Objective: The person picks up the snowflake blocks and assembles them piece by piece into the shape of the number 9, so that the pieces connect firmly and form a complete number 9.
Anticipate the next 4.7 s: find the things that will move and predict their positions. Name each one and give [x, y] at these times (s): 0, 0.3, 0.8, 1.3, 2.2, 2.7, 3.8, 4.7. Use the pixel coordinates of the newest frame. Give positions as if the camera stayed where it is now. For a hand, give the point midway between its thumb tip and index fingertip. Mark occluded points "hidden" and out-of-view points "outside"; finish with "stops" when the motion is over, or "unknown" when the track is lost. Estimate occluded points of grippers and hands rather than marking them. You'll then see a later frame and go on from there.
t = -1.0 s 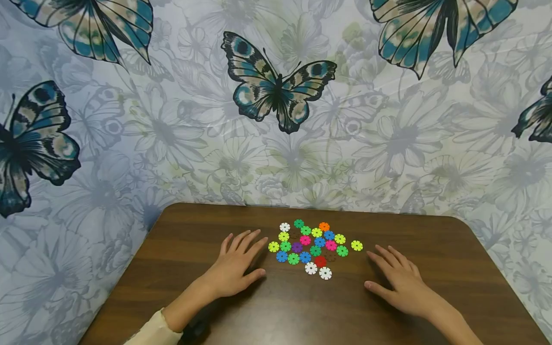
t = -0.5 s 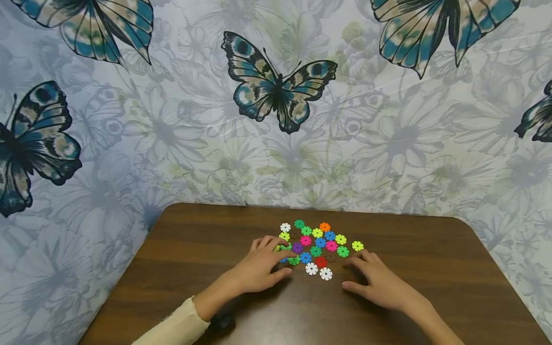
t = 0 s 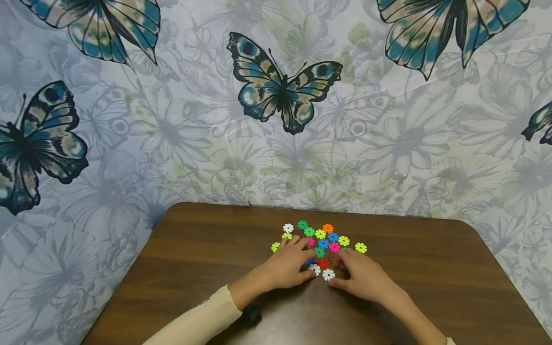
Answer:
white snowflake block: [315, 269] [315, 269] [315, 270] [309, 270] [297, 257] [297, 261] [287, 268] [283, 270]
white snowflake block: [329, 275] [329, 275] [328, 274] [331, 274] [310, 253] [305, 255] [295, 263] [291, 263]
left hand: [309, 268] [310, 268] [309, 269] [304, 268] [289, 257] [289, 262] [280, 268] [275, 268]
right hand: [324, 274] [323, 276] [321, 275] [325, 270] [307, 254] [302, 258] stops

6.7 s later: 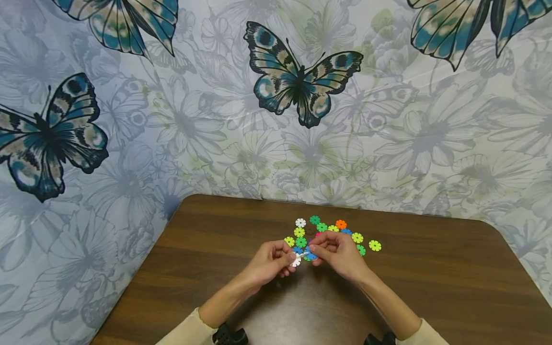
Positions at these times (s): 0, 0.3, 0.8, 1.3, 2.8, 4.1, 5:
white snowflake block: [296, 261] [296, 262] [298, 256] [298, 253] [294, 271] [290, 281] [284, 275]
white snowflake block: [303, 254] [303, 255] [306, 255] [305, 253] [301, 261] [293, 269] [288, 265]
blue snowflake block: [310, 253] [312, 254] [314, 250] [314, 247] [309, 257] [298, 261] [293, 259]
right hand: [302, 247] [304, 249] [307, 251] [306, 249] [306, 259] [302, 255] [304, 251]

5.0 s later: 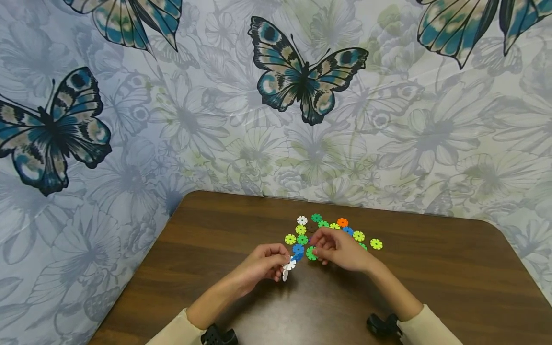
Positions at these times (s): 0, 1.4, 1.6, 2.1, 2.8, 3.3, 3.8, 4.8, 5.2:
white snowflake block: [285, 273] [288, 274] [289, 275] [293, 279] [296, 293] [291, 296] [288, 295] [299, 302] [299, 303]
white snowflake block: [290, 264] [293, 265] [294, 265] [295, 267] [290, 281] [286, 285] [282, 283] [292, 290] [293, 292]
blue snowflake block: [295, 257] [299, 259] [300, 259] [299, 259] [293, 271] [288, 273] [285, 272] [295, 280] [295, 280]
green snowflake block: [311, 253] [309, 256] [309, 256] [307, 253] [297, 260] [291, 262] [289, 262] [299, 268] [299, 269]
blue snowflake block: [298, 249] [298, 249] [298, 249] [298, 249] [298, 249] [298, 249] [302, 257] [304, 262] [305, 264]
right hand: [305, 249] [299, 250] [299, 251] [302, 248] [298, 244] [290, 250] [296, 255] [301, 261] [301, 263]

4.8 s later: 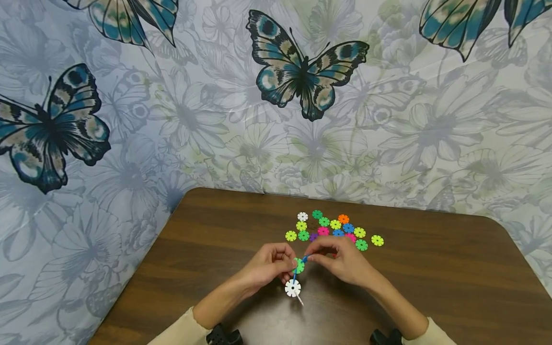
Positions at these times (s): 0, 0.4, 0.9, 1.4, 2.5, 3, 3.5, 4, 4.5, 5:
white snowflake block: [299, 299] [299, 300] [299, 303] [325, 303] [317, 295] [314, 299] [309, 302] [301, 310] [294, 306] [308, 311]
white snowflake block: [292, 287] [293, 289] [293, 290] [312, 297] [305, 289] [303, 290] [300, 292] [295, 299] [288, 294] [297, 301]
blue snowflake block: [295, 277] [295, 277] [296, 278] [308, 286] [303, 279] [302, 279] [300, 282] [295, 287] [290, 283] [297, 288]
red snowflake block: hidden hidden hidden hidden [338, 256] [323, 253] [314, 254] [312, 260] stops
right hand: [301, 259] [301, 260] [301, 262] [302, 262] [332, 255] [318, 248] [308, 250] [305, 256] stops

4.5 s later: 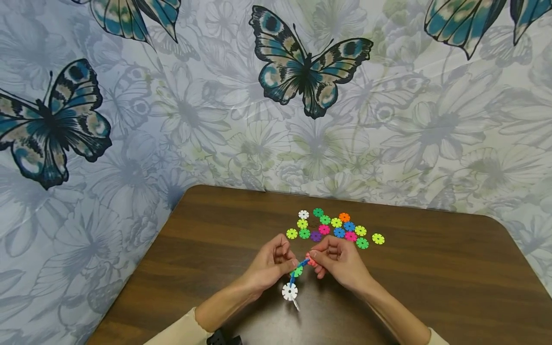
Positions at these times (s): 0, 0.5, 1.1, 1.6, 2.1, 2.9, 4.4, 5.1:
white snowflake block: [296, 304] [309, 308] [324, 314] [323, 315] [324, 315] [328, 311] [318, 324] [319, 322]
white snowflake block: [290, 291] [299, 299] [311, 308] [309, 309] [310, 309] [314, 307] [305, 317] [305, 317]
blue snowflake block: [292, 281] [299, 286] [305, 298] [304, 297] [305, 298] [308, 296] [301, 304] [299, 305]
green snowflake block: [297, 270] [297, 274] [299, 285] [298, 285] [299, 285] [301, 283] [297, 291] [294, 292]
blue snowflake block: [303, 264] [304, 263] [302, 273] [301, 272] [301, 272] [303, 271] [301, 278] [298, 279]
red snowflake block: [311, 259] [312, 256] [306, 263] [305, 263] [306, 263] [307, 261] [307, 271] [304, 272]
brown snowflake block: hidden hidden hidden [348, 248] [342, 252] [323, 254] [313, 265] [312, 265]
left hand: [285, 259] [298, 255] [298, 261] [297, 262] [298, 261] [298, 260] [300, 267] [296, 267]
right hand: [304, 254] [303, 251] [324, 237] [342, 246] [336, 252] [319, 252] [308, 266] [335, 249]

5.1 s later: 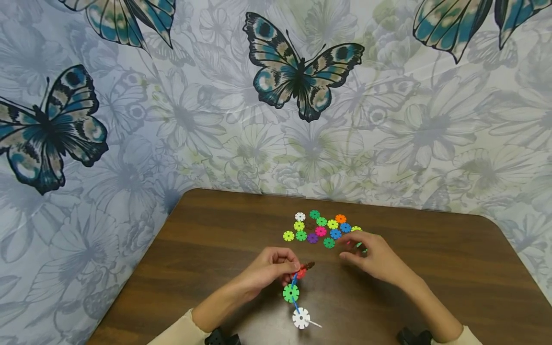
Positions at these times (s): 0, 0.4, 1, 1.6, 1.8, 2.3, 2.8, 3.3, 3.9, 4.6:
white snowflake block: [315, 323] [316, 323] [316, 322] [316, 321] [317, 322] [316, 322] [314, 320] [332, 318] [341, 323] [336, 315]
white snowflake block: [301, 318] [302, 317] [302, 317] [302, 316] [303, 317] [302, 317] [300, 314] [319, 317] [328, 326] [323, 322]
blue snowflake block: [296, 307] [297, 305] [298, 305] [298, 304] [298, 305] [297, 305] [296, 304] [310, 309] [318, 321] [312, 317]
green snowflake block: [291, 293] [292, 292] [293, 291] [293, 291] [292, 292] [292, 292] [290, 290] [302, 298] [306, 314] [302, 311]
blue snowflake block: [294, 281] [295, 279] [296, 279] [297, 278] [296, 279] [296, 279] [294, 278] [302, 285] [303, 300] [298, 299]
red snowflake block: [300, 273] [301, 272] [301, 271] [302, 271] [302, 272] [302, 272] [300, 271] [302, 274] [300, 288] [293, 287]
brown snowflake block: [308, 266] [310, 265] [310, 265] [310, 264] [310, 265] [309, 265] [307, 264] [308, 267] [304, 276] [297, 275]
green snowflake block: [362, 248] [362, 248] [362, 248] [333, 257] [327, 258] [319, 257] [317, 260] [317, 258] [311, 268] [302, 265]
right hand: [331, 250] [354, 246] [356, 246] [329, 254] [322, 256] [315, 255] [311, 258] [309, 255] [310, 258] [326, 243]

